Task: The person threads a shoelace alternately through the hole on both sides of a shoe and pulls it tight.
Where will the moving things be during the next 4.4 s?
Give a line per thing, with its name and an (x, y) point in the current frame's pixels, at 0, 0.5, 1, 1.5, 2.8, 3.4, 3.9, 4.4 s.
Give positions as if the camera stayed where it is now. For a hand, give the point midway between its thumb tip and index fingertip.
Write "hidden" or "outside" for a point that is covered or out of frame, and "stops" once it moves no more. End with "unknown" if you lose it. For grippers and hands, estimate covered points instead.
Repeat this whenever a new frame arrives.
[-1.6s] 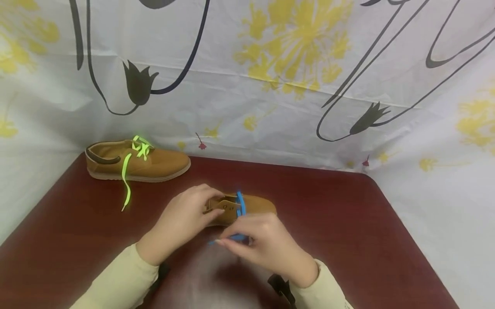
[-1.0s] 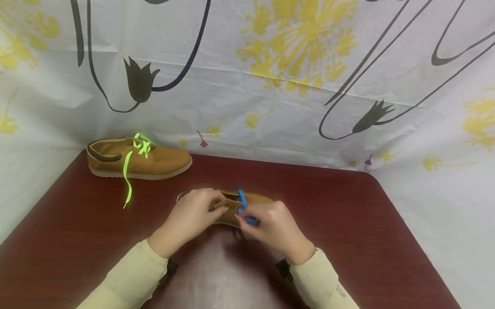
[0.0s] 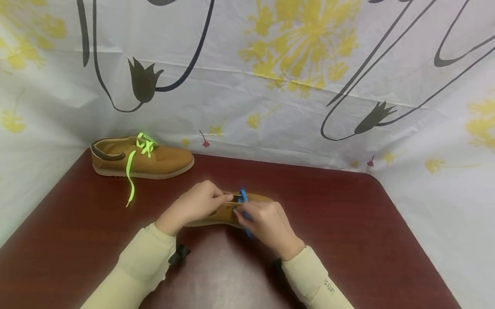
left hand: (227, 203) (236, 209) (237, 199) (228, 176) (178, 142) (169, 139) (160, 135) (152, 133)
right hand: (243, 213) (242, 213) (240, 213) (239, 214) (252, 208) (247, 205) (246, 208) (246, 209)

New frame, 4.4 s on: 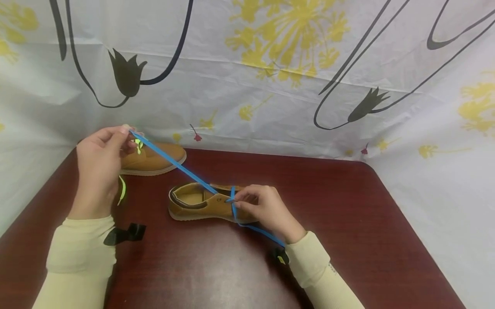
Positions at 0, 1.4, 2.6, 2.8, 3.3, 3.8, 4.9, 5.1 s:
left hand: (137, 129) (209, 160) (218, 180) (218, 180) (224, 187) stops
right hand: (239, 203) (284, 248) (284, 253) (278, 255) (270, 255) (280, 258) (263, 268) (254, 258)

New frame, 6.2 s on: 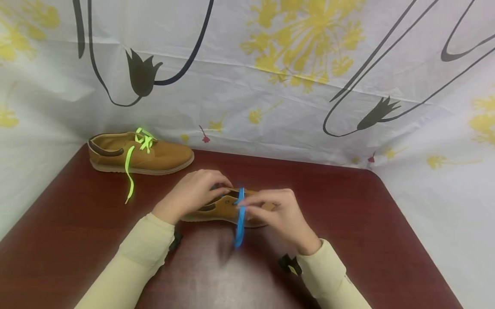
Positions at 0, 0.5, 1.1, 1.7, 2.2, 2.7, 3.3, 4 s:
blue shoelace: (241, 216) (238, 205) (238, 201) stops
right hand: (246, 207) (248, 178) (246, 174) (244, 176) (242, 176) (242, 175) (241, 177) (241, 180)

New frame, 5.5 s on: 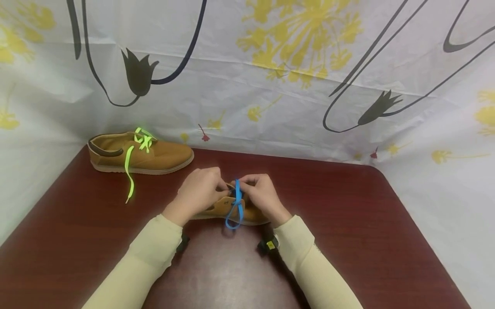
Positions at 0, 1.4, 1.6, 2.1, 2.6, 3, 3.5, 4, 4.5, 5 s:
blue shoelace: (237, 201) (235, 194) (234, 193) (233, 193) (218, 195) (217, 196) (215, 195) (215, 196) (210, 189) (217, 186)
left hand: (233, 193) (208, 197) (201, 201) (189, 207) (170, 216) (160, 221) (148, 219) (164, 200) (194, 187) (210, 186)
right hand: (238, 184) (237, 184) (237, 184) (238, 184) (237, 185) (239, 183) (239, 181) (234, 178) (210, 175) (214, 182)

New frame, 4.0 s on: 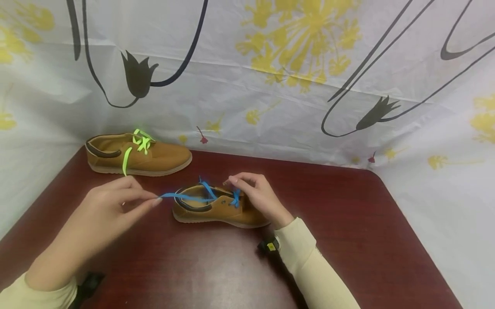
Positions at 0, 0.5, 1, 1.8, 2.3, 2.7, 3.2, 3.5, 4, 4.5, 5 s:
blue shoelace: (213, 199) (208, 193) (216, 190) (233, 197) (235, 201) (235, 202) (235, 203) (234, 203) (233, 198) (234, 200) (218, 200)
left hand: (162, 203) (192, 190) (208, 190) (225, 206) (225, 207) (224, 208) (225, 204) (230, 205) (230, 203) (221, 200) (209, 203)
right hand: (232, 181) (208, 178) (212, 185) (225, 184) (230, 195) (229, 197) (228, 197) (228, 197) (224, 183) stops

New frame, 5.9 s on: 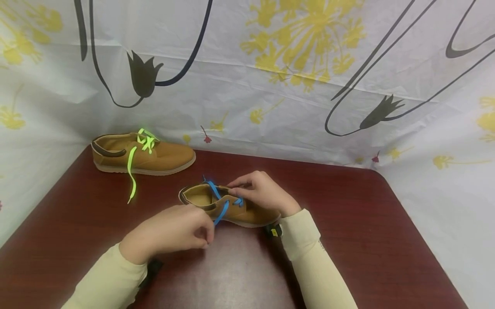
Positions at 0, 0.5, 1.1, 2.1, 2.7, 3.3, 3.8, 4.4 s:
blue shoelace: (225, 205) (227, 204) (227, 204) (227, 202) (227, 191) (228, 191) (228, 199) (229, 200)
left hand: (210, 245) (219, 241) (206, 183) (223, 174) (220, 143) (220, 131) (232, 166) (231, 188)

